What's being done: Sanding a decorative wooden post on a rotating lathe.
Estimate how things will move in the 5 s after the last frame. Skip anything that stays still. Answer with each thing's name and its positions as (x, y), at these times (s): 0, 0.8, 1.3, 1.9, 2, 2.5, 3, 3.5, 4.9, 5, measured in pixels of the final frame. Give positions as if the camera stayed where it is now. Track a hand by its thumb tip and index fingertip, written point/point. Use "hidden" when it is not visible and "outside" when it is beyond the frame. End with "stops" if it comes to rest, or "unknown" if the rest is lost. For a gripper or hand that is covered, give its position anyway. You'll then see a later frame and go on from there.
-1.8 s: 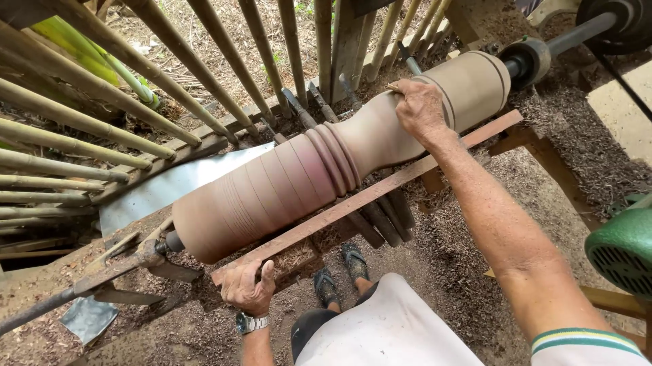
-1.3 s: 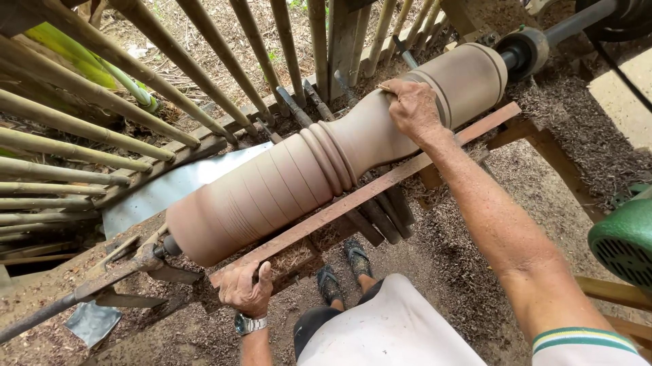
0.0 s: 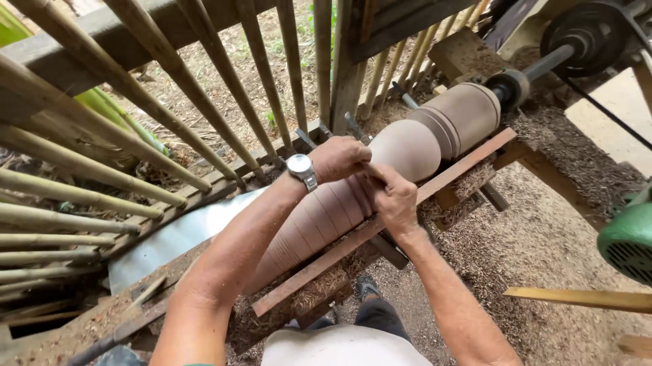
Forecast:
folded reddish sandpaper: (371, 173) (339, 187) (346, 190) (343, 190) (339, 196) (354, 203) (351, 204) (364, 202) (340, 205) (349, 206)
left hand: (368, 168)/(361, 162) (328, 181)/(348, 172) (334, 180)/(354, 174) (334, 183)/(351, 177) (329, 188)/(346, 180) (340, 205)/(363, 190) (336, 208)/(358, 191) (352, 204)/(371, 190) (311, 202)/(331, 198) (329, 199)/(355, 189)
right hand: (373, 175)/(368, 165) (361, 195)/(363, 190) (367, 195)/(368, 194) (360, 195)/(363, 190) (358, 197)/(361, 190) (364, 225)/(361, 196) (362, 225)/(357, 197) (373, 224)/(370, 197) (376, 215)/(377, 200) (364, 218)/(366, 199)

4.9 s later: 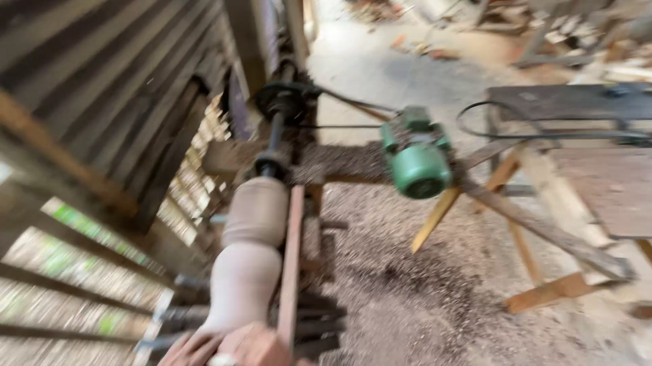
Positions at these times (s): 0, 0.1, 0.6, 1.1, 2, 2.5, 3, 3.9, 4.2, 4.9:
folded reddish sandpaper: (222, 359) (229, 353) (232, 345) (242, 328) (256, 300) (253, 300) (249, 302) (249, 322) (250, 321) (249, 315)
left hand: outside/(217, 354) (213, 360)/(227, 326) (222, 357)/(229, 328) (228, 330)/(230, 316) (242, 314)/(241, 305) (239, 315)/(239, 305) (236, 316)/(237, 305) (238, 328)/(232, 325) (237, 328)/(234, 323) (237, 331)/(236, 318)
right hand: (251, 341)/(240, 329) (244, 354)/(231, 337) (255, 354)/(229, 338) (251, 323)/(238, 320) (251, 318)/(252, 296) (249, 314)/(256, 296) (246, 314)/(257, 305) (248, 330)/(247, 322) (245, 329)/(247, 320) (241, 329)/(245, 314)

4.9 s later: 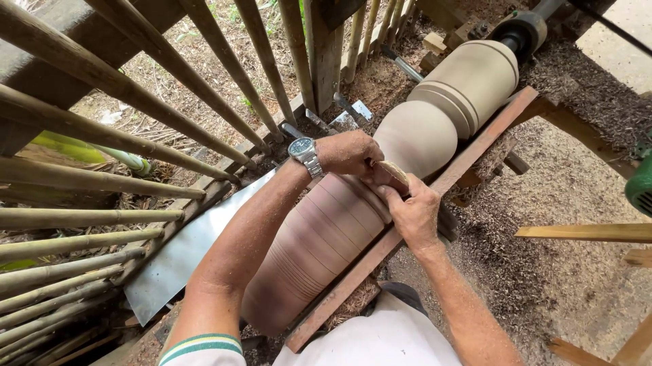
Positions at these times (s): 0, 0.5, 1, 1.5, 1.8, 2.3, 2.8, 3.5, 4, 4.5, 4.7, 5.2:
folded reddish sandpaper: (390, 178) (400, 172) (390, 182) (383, 194) (377, 209) (370, 208) (366, 207) (364, 208) (362, 210) (365, 214) (373, 208) (371, 209)
left hand: (368, 182)/(373, 170) (377, 179)/(382, 170) (370, 184)/(370, 173) (370, 190)/(367, 187) (362, 202)/(369, 198) (353, 205)/(367, 196) (346, 208)/(365, 196) (341, 210)/(364, 195) (339, 211)/(362, 195) (343, 211)/(363, 198) (352, 206)/(368, 194) (352, 208)/(367, 197)
right hand: (381, 185)/(391, 175) (390, 181)/(396, 166) (380, 190)/(389, 181) (386, 197)/(385, 186) (389, 217)/(386, 199) (384, 224)/(379, 200) (384, 228)/(375, 201) (380, 230)/(374, 204) (379, 230)/(372, 205) (383, 223)/(375, 204) (386, 218)/(381, 200) (388, 226)/(378, 202)

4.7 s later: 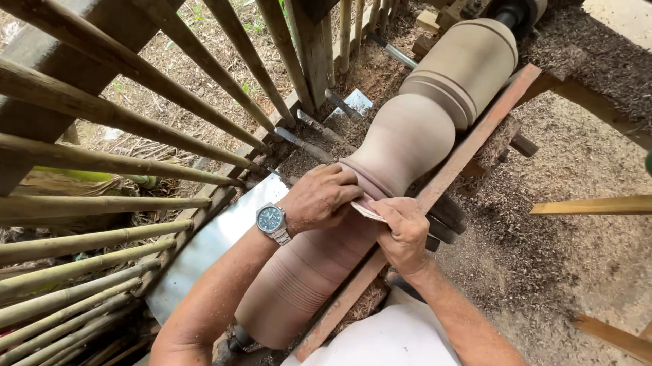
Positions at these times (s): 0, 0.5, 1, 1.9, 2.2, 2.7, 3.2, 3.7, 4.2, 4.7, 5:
folded reddish sandpaper: (366, 207) (363, 209) (357, 206) (356, 209) (354, 208) (354, 210) (353, 211) (362, 205) (380, 196) (376, 190) (374, 185)
left hand: (344, 207)/(359, 193) (344, 210)/(359, 197) (340, 210)/(356, 193) (339, 211)/(357, 193) (337, 211)/(356, 193) (339, 210)/(355, 192) (336, 212)/(353, 194) (340, 205)/(357, 187) (359, 194)/(362, 185) (357, 193)/(365, 180) (358, 192)/(367, 178)
right hand: (380, 217)/(372, 200) (383, 224)/(370, 202) (377, 225)/(365, 203) (377, 227)/(366, 204) (377, 229)/(365, 204) (376, 228)/(363, 206) (375, 229)/(362, 207) (377, 213)/(367, 197) (376, 204)/(377, 192) (370, 199)/(381, 195) (368, 197)/(377, 191)

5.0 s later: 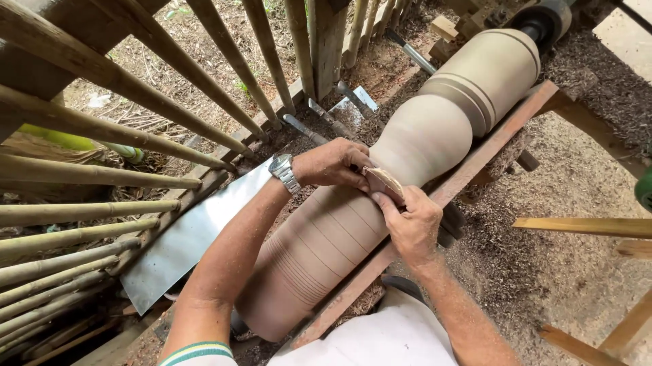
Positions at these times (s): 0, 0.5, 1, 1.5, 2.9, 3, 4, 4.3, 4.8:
folded reddish sandpaper: (384, 184) (381, 181) (391, 188) (382, 191) (386, 183) (385, 181) (375, 210) (369, 215) (368, 216)
left hand: (367, 189)/(377, 176) (364, 186)/(368, 176) (370, 188)/(380, 178) (368, 188)/(369, 179) (367, 188)/(374, 179) (366, 187)/(372, 176) (361, 204)/(370, 195) (353, 207)/(369, 200) (351, 213)/(369, 202)
right hand: (377, 195)/(387, 190) (374, 191)/(383, 184) (383, 200)/(393, 193) (383, 202)/(388, 195) (378, 195)/(390, 187) (377, 196)/(390, 187) (388, 219)/(384, 198) (390, 235)/(380, 207) (390, 237)/(381, 208)

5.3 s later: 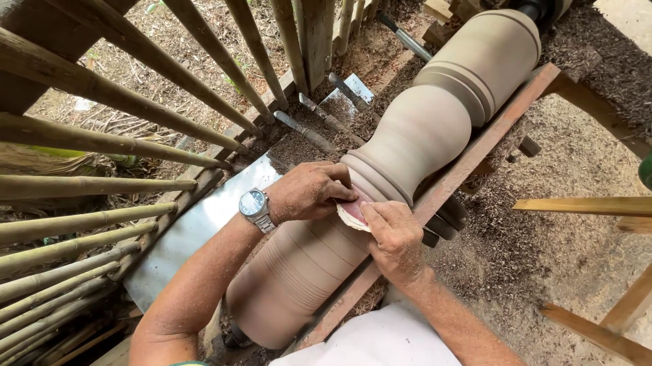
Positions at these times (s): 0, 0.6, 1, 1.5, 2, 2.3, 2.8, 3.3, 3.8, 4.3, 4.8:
folded reddish sandpaper: (354, 211) (349, 210) (353, 210) (359, 209) (361, 201) (367, 195) (375, 182) (375, 175) (373, 172) (369, 186) (373, 186)
left hand: (331, 208)/(355, 196) (328, 208)/(350, 196) (334, 209)/(349, 197) (341, 205)/(354, 195) (343, 194)/(350, 188) (348, 194)/(351, 183) (356, 186)/(367, 171) (356, 185)/(358, 173) (354, 185)/(356, 172) (353, 185)/(354, 174) (355, 188)/(361, 175)
right hand: (377, 233)/(364, 202) (371, 232)/(359, 201) (374, 227)/(362, 201) (376, 223)/(364, 198) (374, 211)/(364, 195) (365, 204)/(365, 191) (368, 193)/(380, 188) (368, 187)/(388, 177) (366, 184)/(382, 167) (371, 199)/(376, 190) (377, 198)/(381, 190)

